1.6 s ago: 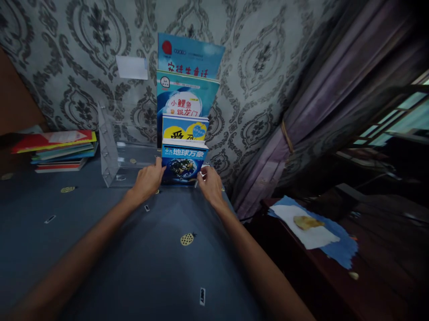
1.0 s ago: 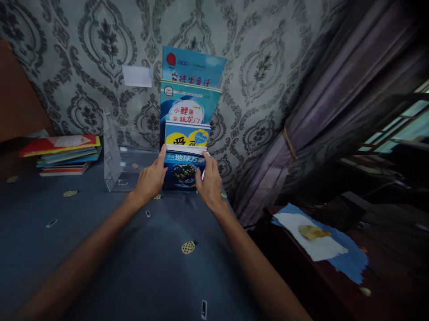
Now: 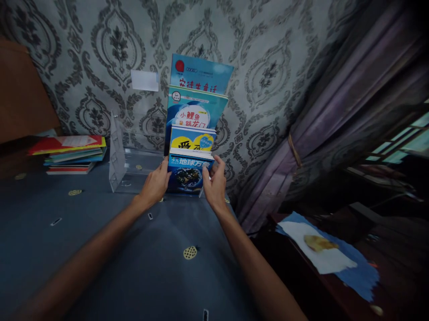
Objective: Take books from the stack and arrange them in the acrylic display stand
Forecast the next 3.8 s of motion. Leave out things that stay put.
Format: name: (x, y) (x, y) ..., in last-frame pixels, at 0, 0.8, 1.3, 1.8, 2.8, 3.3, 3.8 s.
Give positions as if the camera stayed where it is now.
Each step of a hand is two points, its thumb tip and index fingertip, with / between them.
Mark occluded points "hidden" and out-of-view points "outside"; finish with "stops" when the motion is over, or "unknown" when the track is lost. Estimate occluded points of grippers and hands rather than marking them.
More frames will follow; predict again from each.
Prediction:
left hand: (169, 173)/(170, 156) (169, 173)/(169, 154) (169, 174)/(170, 156) (169, 175)/(170, 158) (168, 177)/(168, 162) (168, 177)/(168, 165) (166, 177)/(168, 162)

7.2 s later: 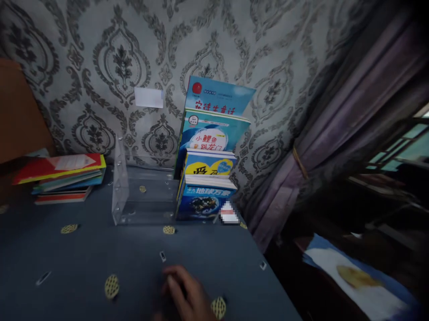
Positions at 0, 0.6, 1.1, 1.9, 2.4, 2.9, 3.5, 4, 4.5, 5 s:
left hand: (190, 311)/outside (157, 320)/outside (145, 218)/(157, 202) (182, 200)/(183, 175) (181, 200)/(186, 176) (154, 227)/(169, 218) (66, 197)/(80, 191) (39, 179)/(49, 173) (38, 188)/(51, 176) unknown
right hand: (168, 279)/(158, 276) (148, 283)/(151, 286) (179, 220)/(177, 218) (232, 173)/(218, 173) unknown

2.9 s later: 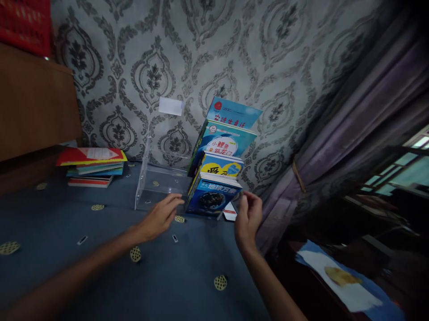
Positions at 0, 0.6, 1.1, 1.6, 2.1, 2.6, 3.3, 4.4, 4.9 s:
red picture puzzle book: (92, 155) (92, 155) (95, 154) (93, 155) (95, 155) (96, 155) (95, 157) (92, 209) (105, 246)
left hand: (172, 210)/(186, 203) (100, 178)/(109, 176) (74, 162)/(80, 158) (73, 170)/(82, 161) unknown
right hand: (242, 196)/(239, 194) (137, 254)/(134, 253) (141, 253)/(134, 256) (140, 254)/(133, 257) (140, 254)/(133, 258) (140, 255)/(133, 259) (139, 256)/(132, 259) (139, 257)/(131, 259) (148, 242)/(141, 242)

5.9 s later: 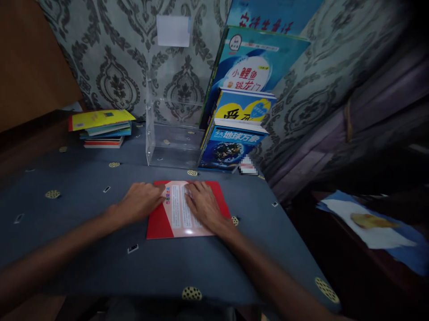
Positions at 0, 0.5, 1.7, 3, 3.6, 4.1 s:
red picture puzzle book: (186, 209) (187, 211) (203, 212) (205, 213) (203, 211) (203, 210)
left hand: (164, 196)/(160, 197) (174, 198)/(182, 192) (195, 201)/(198, 197) (183, 201)/(187, 193) (185, 200)/(186, 194) (167, 181)/(176, 178)
right hand: (187, 194)/(183, 190) (181, 197)/(178, 184) (215, 208)/(215, 190) (195, 207)/(195, 191) (219, 201)/(220, 189) (220, 200)/(219, 189)

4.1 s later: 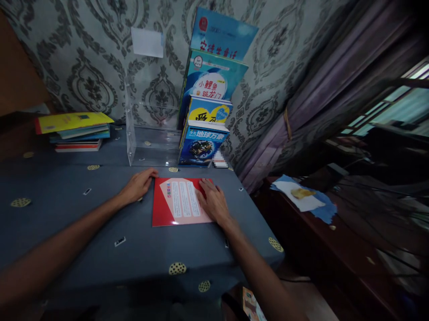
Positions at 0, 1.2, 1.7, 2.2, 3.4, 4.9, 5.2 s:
red picture puzzle book: (185, 201) (188, 200) (187, 202) (186, 204) (187, 199) (187, 205) (196, 211)
left hand: (150, 178)/(159, 175) (163, 189)/(160, 186) (164, 188)/(161, 187) (195, 193)/(207, 192) (206, 229)/(230, 230) (169, 205)/(158, 208) (183, 230)/(180, 232)
right hand: (198, 191)/(197, 181) (166, 220)/(154, 208) (210, 187)/(204, 179) (217, 185)/(209, 174) (221, 175)/(216, 177) (208, 225)/(205, 209) (209, 211)/(207, 201)

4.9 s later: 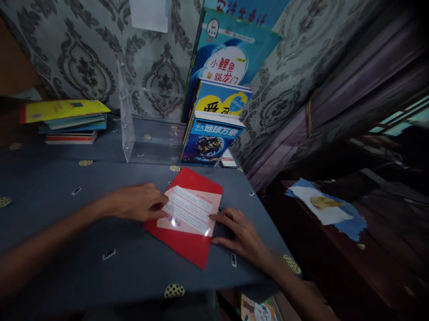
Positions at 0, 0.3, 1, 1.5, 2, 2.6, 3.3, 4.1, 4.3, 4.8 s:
red picture puzzle book: (188, 213) (198, 220) (187, 211) (187, 211) (185, 211) (185, 208) (189, 206) (187, 210) (195, 213) (204, 210)
left hand: (166, 214)/(153, 217) (182, 247)/(178, 250) (166, 185)/(165, 189) (166, 187)/(168, 188) (172, 190)/(182, 186) (195, 220)/(216, 228) (189, 230)/(214, 238) (159, 184)/(177, 179) (165, 192)/(175, 179) (176, 194)/(179, 190)
right hand: (212, 237)/(209, 217) (214, 219)/(211, 207) (201, 208)/(199, 199) (177, 189)/(175, 176) (203, 179)/(194, 172) (201, 182)/(193, 172) (201, 183)/(193, 176) stops

